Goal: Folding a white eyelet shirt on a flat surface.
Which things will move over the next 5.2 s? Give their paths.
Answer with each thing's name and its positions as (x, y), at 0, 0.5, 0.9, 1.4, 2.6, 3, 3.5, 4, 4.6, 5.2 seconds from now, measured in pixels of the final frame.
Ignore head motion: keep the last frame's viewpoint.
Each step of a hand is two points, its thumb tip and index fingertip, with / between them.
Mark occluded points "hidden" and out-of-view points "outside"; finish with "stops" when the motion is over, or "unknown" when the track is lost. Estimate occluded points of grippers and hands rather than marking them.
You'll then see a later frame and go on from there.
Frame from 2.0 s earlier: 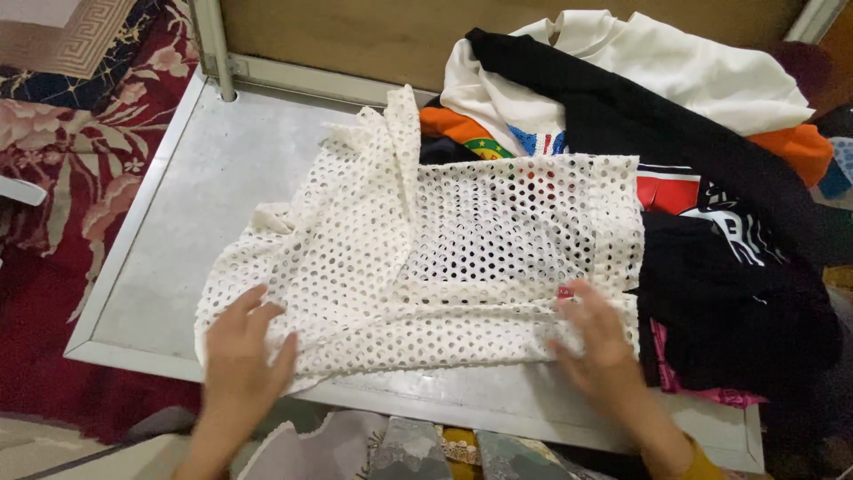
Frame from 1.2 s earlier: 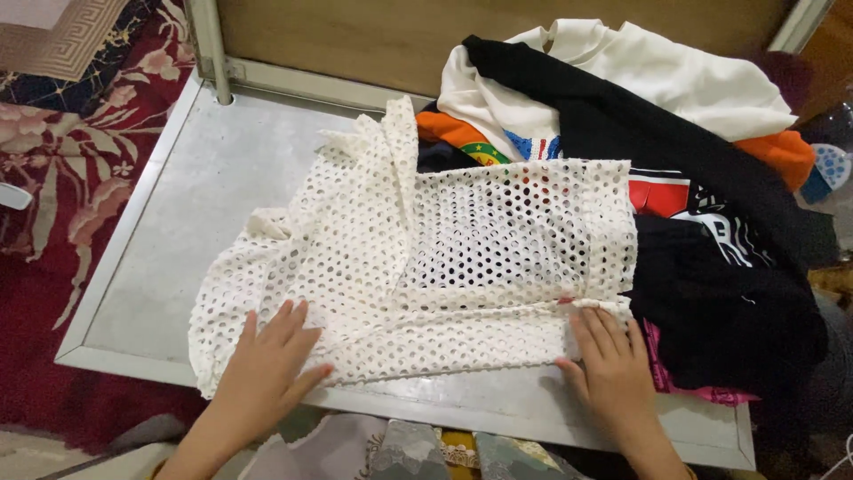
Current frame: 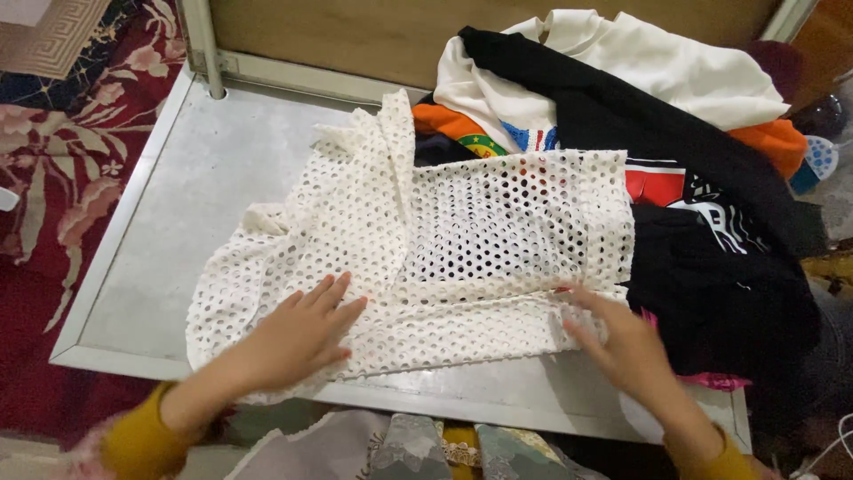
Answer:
left hand: (354, 353)/(364, 296) (380, 142)/(382, 124) (390, 132)/(381, 126) (385, 133)/(379, 126) (380, 142)/(401, 119) (382, 144)/(402, 121) (359, 90)/(361, 90) (413, 166)/(399, 159) (460, 197)/(458, 189) (497, 234)/(516, 192)
right hand: (570, 329)/(572, 293) (523, 167)/(528, 152) (518, 167)/(523, 155) (519, 166)/(523, 153) (518, 167)/(523, 153) (517, 168)/(521, 154) (519, 172)/(522, 154) (492, 207)/(485, 193) (468, 252)/(452, 210) (502, 213)/(495, 210)

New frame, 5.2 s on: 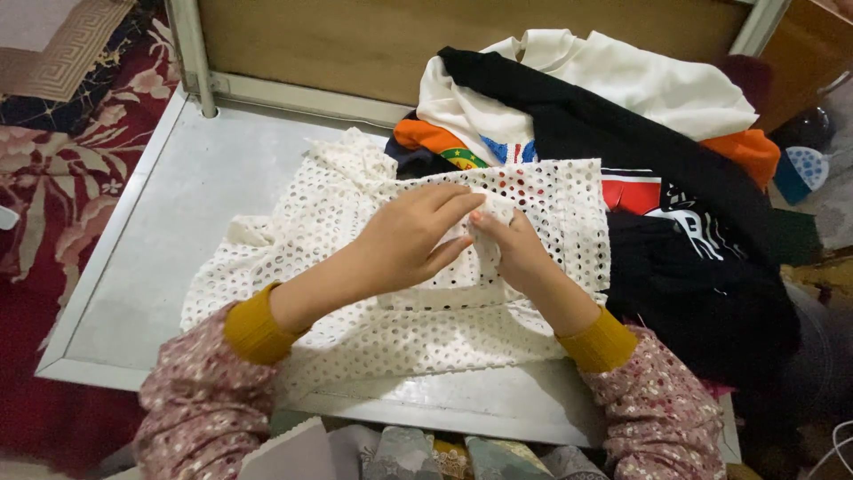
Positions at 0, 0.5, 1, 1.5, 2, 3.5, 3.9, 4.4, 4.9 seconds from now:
left hand: (469, 240)/(485, 200) (296, 322)/(303, 301) (302, 357)/(303, 346) (343, 340)/(349, 318) (293, 305)/(301, 298) (396, 379)/(408, 319) (360, 379)/(371, 325) (271, 373)/(284, 348) (271, 334)/(286, 323)
right hand: (480, 222)/(475, 220) (539, 219)/(547, 215) (555, 284)/(561, 247) (567, 199)/(582, 138) (526, 152)/(539, 103) (448, 372)/(422, 321) (501, 353)/(490, 302) (567, 350)/(543, 328) (586, 332)/(565, 328)

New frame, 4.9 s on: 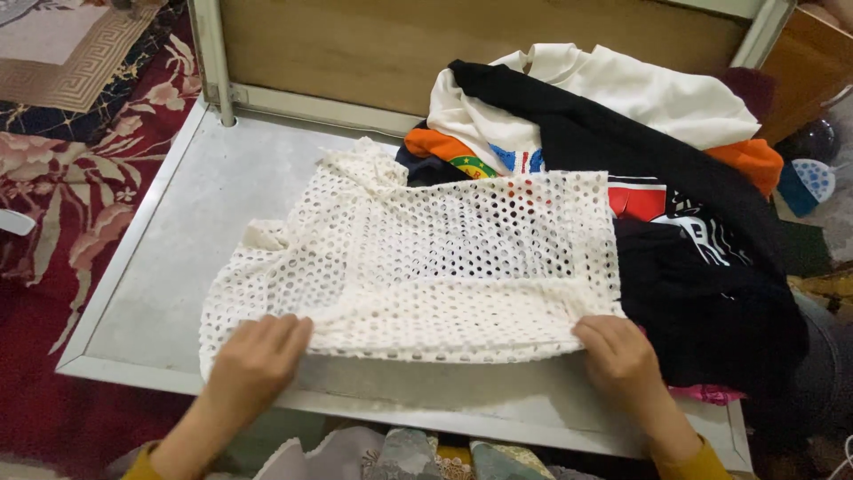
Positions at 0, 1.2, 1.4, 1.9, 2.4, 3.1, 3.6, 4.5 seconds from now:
white eyelet shirt: (407, 263) (503, 41) (399, 190) (378, 262) stops
left hand: (289, 332)/(305, 322) (114, 9)/(100, 33) (196, 187)/(186, 208) (245, 340)/(255, 316) (364, 334)/(362, 287) (315, 194)/(293, 172) (322, 150)/(318, 147) (326, 152)/(321, 138)
right hand: (599, 336)/(578, 332) (759, 198)/(721, 179) (636, 279)/(611, 276) (542, 384)/(535, 348) (494, 386)/(476, 332) (531, 280)/(520, 227) (517, 194)/(520, 156) (518, 194)/(522, 158)

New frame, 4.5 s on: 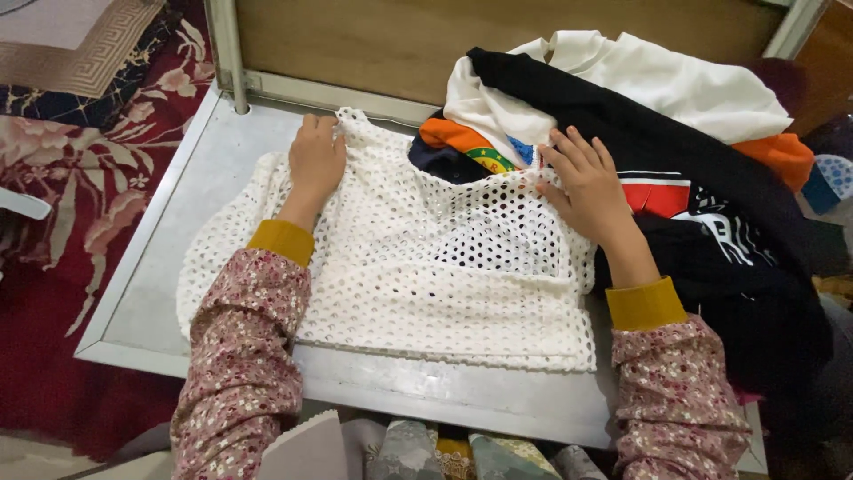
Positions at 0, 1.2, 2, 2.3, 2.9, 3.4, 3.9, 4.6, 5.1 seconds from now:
left hand: (340, 142)/(335, 128) (342, 141)/(337, 132) (343, 140)/(337, 133) (342, 140)/(337, 133) (343, 141)/(339, 133) (343, 140)/(338, 132) (343, 142)/(337, 125) (347, 135)/(335, 118) (327, 109)/(320, 106)
right hand: (535, 187)/(541, 150) (535, 187)/(538, 149) (535, 186)/(538, 150) (535, 186)/(539, 149) (534, 186)/(539, 149) (534, 186)/(539, 149) (534, 186)/(539, 149) (536, 186)/(541, 148) (548, 182)/(559, 175)

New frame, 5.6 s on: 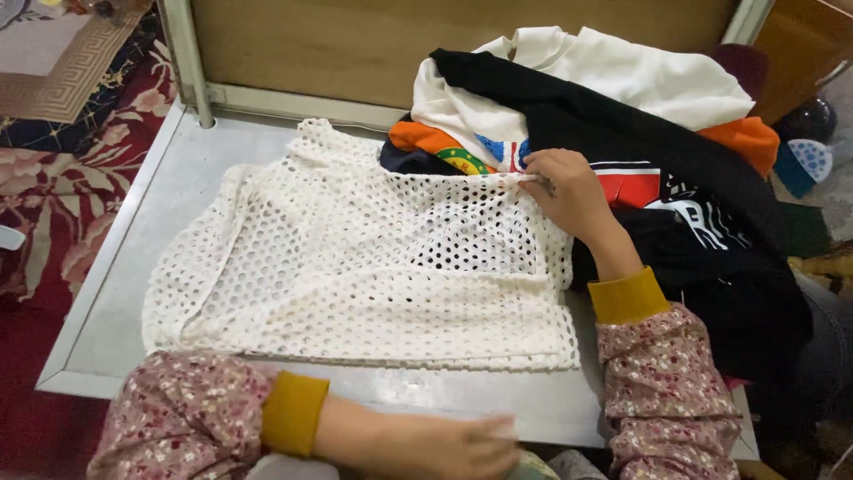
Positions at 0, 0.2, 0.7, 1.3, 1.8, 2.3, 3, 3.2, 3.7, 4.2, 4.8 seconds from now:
left hand: (483, 462)/(514, 459) (470, 476)/(480, 472) (470, 441)/(480, 436) (409, 427)/(437, 432) (319, 127)/(292, 134) (291, 116)/(287, 126) (269, 105)/(272, 90) (274, 87)/(278, 88) (288, 119)/(285, 130) (254, 82)/(246, 77) (273, 126)/(273, 127)
right hand: (521, 185)/(526, 173) (521, 186)/(526, 175) (522, 187)/(527, 177) (522, 188)/(527, 179) (529, 189)/(532, 177) (529, 194)/(530, 183) (529, 190)/(531, 184) (528, 190)/(530, 184) (529, 192)/(530, 186) (529, 191)/(530, 186) (540, 180)/(540, 175)

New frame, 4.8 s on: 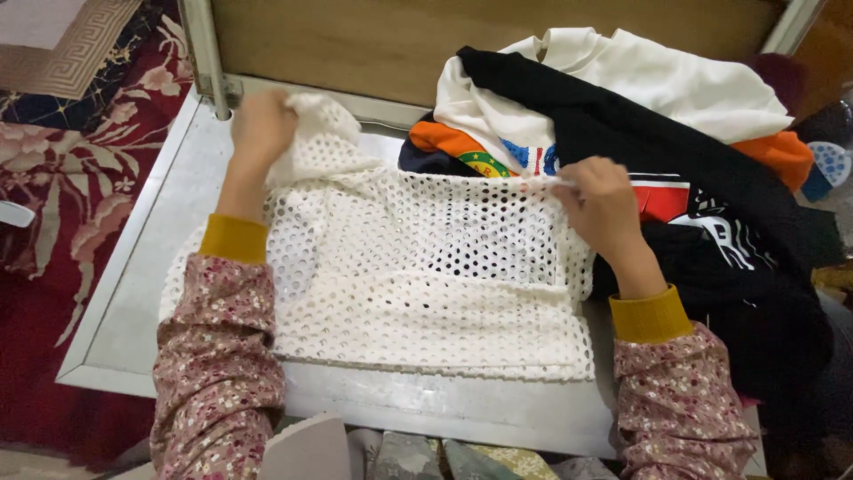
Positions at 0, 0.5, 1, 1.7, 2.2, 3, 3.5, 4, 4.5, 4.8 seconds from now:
white eyelet shirt: (380, 260) (382, 247) (380, 255) (374, 295) (385, 270) (401, 245) stops
left hand: (289, 115)/(288, 116) (232, 39)/(253, 42) (161, 65)/(166, 77) (269, 241)/(248, 263) (217, 160)/(215, 180) (276, 174)/(275, 148) (295, 174)/(294, 150) (313, 190)/(305, 161) stops
right hand: (562, 183)/(563, 179) (577, 174)/(582, 165) (606, 193)/(615, 194) (599, 273)/(607, 260) (620, 230)/(623, 223) (619, 191)/(624, 190) (486, 308)/(490, 316) (390, 402)/(362, 360) (393, 395)/(364, 351) (393, 397)/(365, 348)

